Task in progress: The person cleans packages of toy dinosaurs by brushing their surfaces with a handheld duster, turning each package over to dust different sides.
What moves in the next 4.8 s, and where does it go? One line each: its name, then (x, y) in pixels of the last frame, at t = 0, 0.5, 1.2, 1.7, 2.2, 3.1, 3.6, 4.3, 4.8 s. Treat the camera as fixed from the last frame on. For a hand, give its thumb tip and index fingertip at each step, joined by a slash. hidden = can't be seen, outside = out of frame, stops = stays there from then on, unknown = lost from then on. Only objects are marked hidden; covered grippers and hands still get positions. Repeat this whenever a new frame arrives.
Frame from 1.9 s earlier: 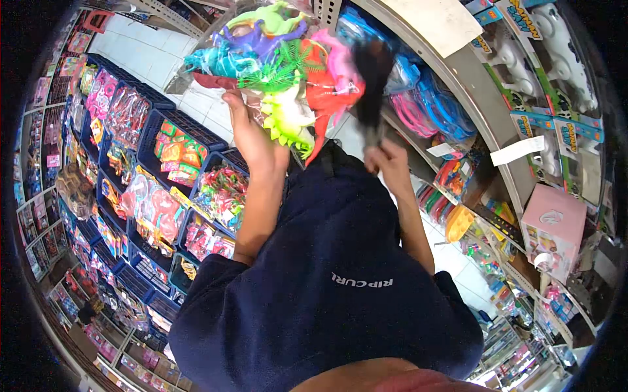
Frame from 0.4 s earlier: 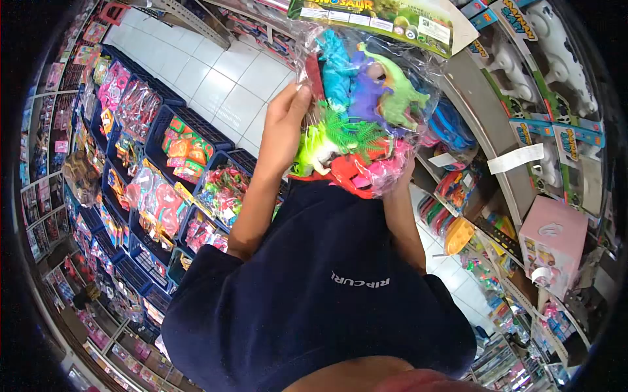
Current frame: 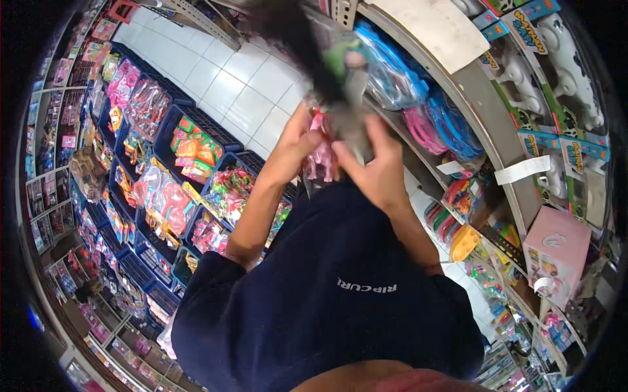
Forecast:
black feather duster: (312, 61) (325, 81) (328, 78) (391, 59) (489, 136) (339, 277) (303, 297) (295, 282) (298, 258)
bag of toy dinosaurs with handwritten label: (334, 108) (313, 117) (314, 110) (320, 119) (360, 116) (418, 176) (315, 255) (305, 276) (306, 260)
left hand: (323, 132)/(326, 116) (275, 146)/(289, 115) (282, 169)/(283, 116) (261, 164)/(299, 125) (271, 118)/(320, 91) (397, 159)/(394, 183) (342, 255)/(335, 249) (321, 272)/(321, 275) (303, 301)/(306, 298)
right hand: (340, 147)/(353, 112) (373, 154)/(378, 121) (389, 155)/(385, 129) (427, 124)/(430, 100) (482, 198)/(491, 174) (334, 266)/(355, 263) (295, 275)/(301, 270) (299, 274)/(295, 271) (306, 252)/(302, 250)

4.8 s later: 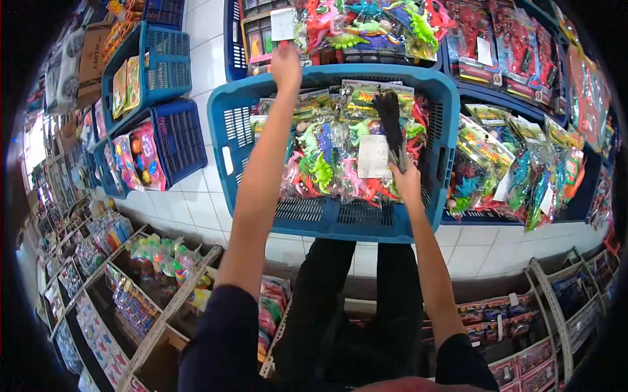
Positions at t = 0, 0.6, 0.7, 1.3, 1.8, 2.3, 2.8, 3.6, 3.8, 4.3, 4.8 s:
black feather duster: (391, 127) (398, 133) (418, 137) (492, 391) hidden hidden hidden hidden hidden hidden hidden
bag of colorful toy dinosaurs: (332, 22) (325, 15) (311, 27) outside hidden hidden outside outside outside outside outside
left hand: (292, 44)/(290, 50) (312, 18)/(296, 25) (300, 33)/(295, 35) outside unknown
right hand: (392, 166)/(399, 157) (401, 169)/(410, 163) (415, 175)/(423, 167) outside/(400, 387) unknown

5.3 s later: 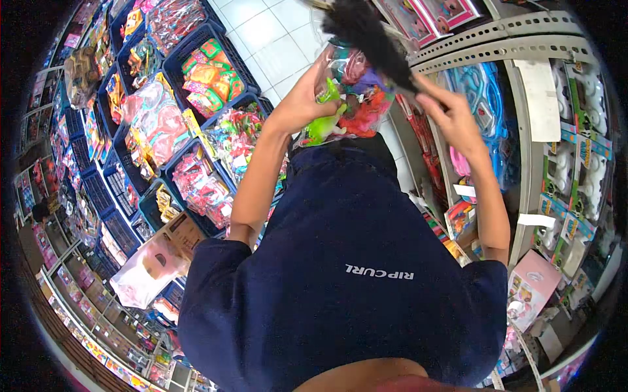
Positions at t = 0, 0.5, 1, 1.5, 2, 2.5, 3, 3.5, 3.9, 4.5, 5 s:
black feather duster: (378, 49) (372, 74) (409, 55) (400, 85) (390, 87) (409, 62) (383, 47) (315, 112) (431, 76) (420, 63) (408, 77)
bag of colorful toy dinosaurs: (353, 80) (356, 59) (334, 48) (326, 45) (313, 53) (321, 58) (337, 73) (335, 72) (336, 79) (333, 85) (332, 85)
left hand: (338, 105)/(334, 55) (328, 65)/(323, 29) (298, 46)/(306, 31) (285, 47)/(300, 36) (271, 56)/(293, 50) (326, 98)/(306, 61) (340, 115)/(318, 66) (320, 111)/(313, 85) (318, 120)/(301, 65) (306, 120)/(300, 68) (305, 112)/(303, 67)
right hand: (417, 116)/(407, 92) (422, 123)/(414, 98) (424, 113)/(424, 96) (399, 140)/(395, 133) (389, 136)/(385, 123) (410, 124)/(413, 106) (392, 107)/(392, 84) (374, 140)/(364, 116) (425, 139)/(421, 125) (441, 119)/(443, 104) (438, 121)/(436, 98)

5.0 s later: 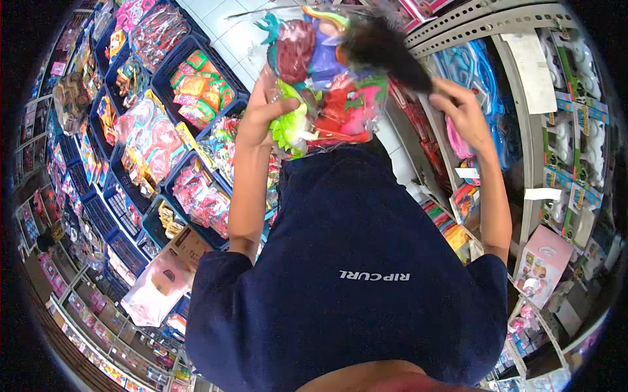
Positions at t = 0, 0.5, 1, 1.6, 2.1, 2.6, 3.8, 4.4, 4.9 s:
black feather duster: (397, 61) (372, 94) (362, 134) (353, 107) (366, 69) (369, 51) (333, 152) (357, 77) (346, 139)
bag of colorful toy dinosaurs: (322, 76) (319, 79) (326, 69) (323, 70) (320, 73) (319, 86) (304, 58) (294, 62) (289, 64)
left hand: (297, 106)/(291, 62) (294, 102)/(294, 62) (301, 94)/(296, 50) (298, 97)/(293, 48) (301, 98)/(297, 51) (305, 106)/(300, 62) (295, 67)/(290, 47) (265, 66)/(274, 56) (243, 68)/(270, 63)
right hand: (434, 102)/(428, 79) (425, 112)/(413, 95) (419, 132)/(401, 119) (411, 112)/(396, 94) (417, 102)/(406, 80) (411, 91)/(404, 72) (393, 140)/(373, 128) (400, 112)/(392, 100) (393, 139)/(384, 125)

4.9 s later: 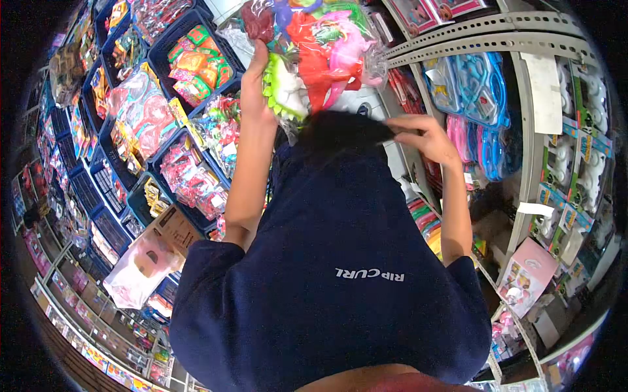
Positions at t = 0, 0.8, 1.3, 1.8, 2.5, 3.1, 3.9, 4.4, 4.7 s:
black feather duster: (353, 132) (463, 56) (365, 57) (396, 67) (361, 82) (348, 45) (350, 48) (358, 66) (388, 69)
bag of colorful toy dinosaurs: (306, 47) (298, 53) (288, 38) (290, 40) (310, 33) (323, 39) (286, 36) (296, 45) (303, 39)
left hand: (255, 45)/(286, 43) (232, 70)/(248, 46) (269, 65)/(279, 42) (249, 54)/(260, 37) (256, 41)/(270, 24) (331, 63)/(320, 42) (304, 65)/(278, 40) (306, 67)/(286, 43) (287, 59)/(278, 37)
right hand: (402, 138)/(394, 122) (403, 83)/(404, 83) (361, 120)/(358, 123) (380, 113)/(375, 118) (374, 116)/(371, 104) (357, 101)/(358, 79) (370, 107)/(369, 81) (369, 126)/(365, 101) (388, 120)/(392, 98)

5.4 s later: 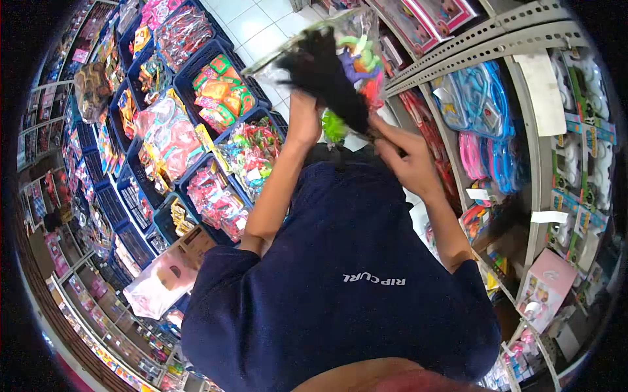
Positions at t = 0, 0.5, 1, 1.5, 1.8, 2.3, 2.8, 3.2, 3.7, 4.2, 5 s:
black feather duster: (336, 88) (350, 79) (375, 50) (340, 96) (339, 102) (361, 126) (381, 156) (354, 151) (361, 142) (358, 95) (345, 40)
bag of colorful toy dinosaurs: (339, 67) (341, 63) (339, 74) (326, 66) (311, 68) (318, 84) (329, 88) (331, 70) (322, 76) (317, 95) (335, 106)
left hand: (303, 76)/(313, 63) (335, 116)/(341, 94) (322, 119)/(325, 96) (304, 84)/(310, 72) (275, 60)/(303, 49) (267, 73)/(300, 60) (266, 69)/(303, 56) (265, 56)/(293, 35) (266, 67)/(287, 48) (333, 72)/(352, 75) (337, 116)/(324, 70)
right hand: (387, 133)/(383, 106) (410, 133)/(399, 107) (416, 108)/(409, 86) (391, 126)/(379, 110) (401, 131)/(384, 115) (419, 132)/(403, 116) (431, 135)/(417, 127) (398, 150)/(393, 136) (398, 142)/(391, 129) (393, 126)/(387, 107) (372, 89)/(384, 56)

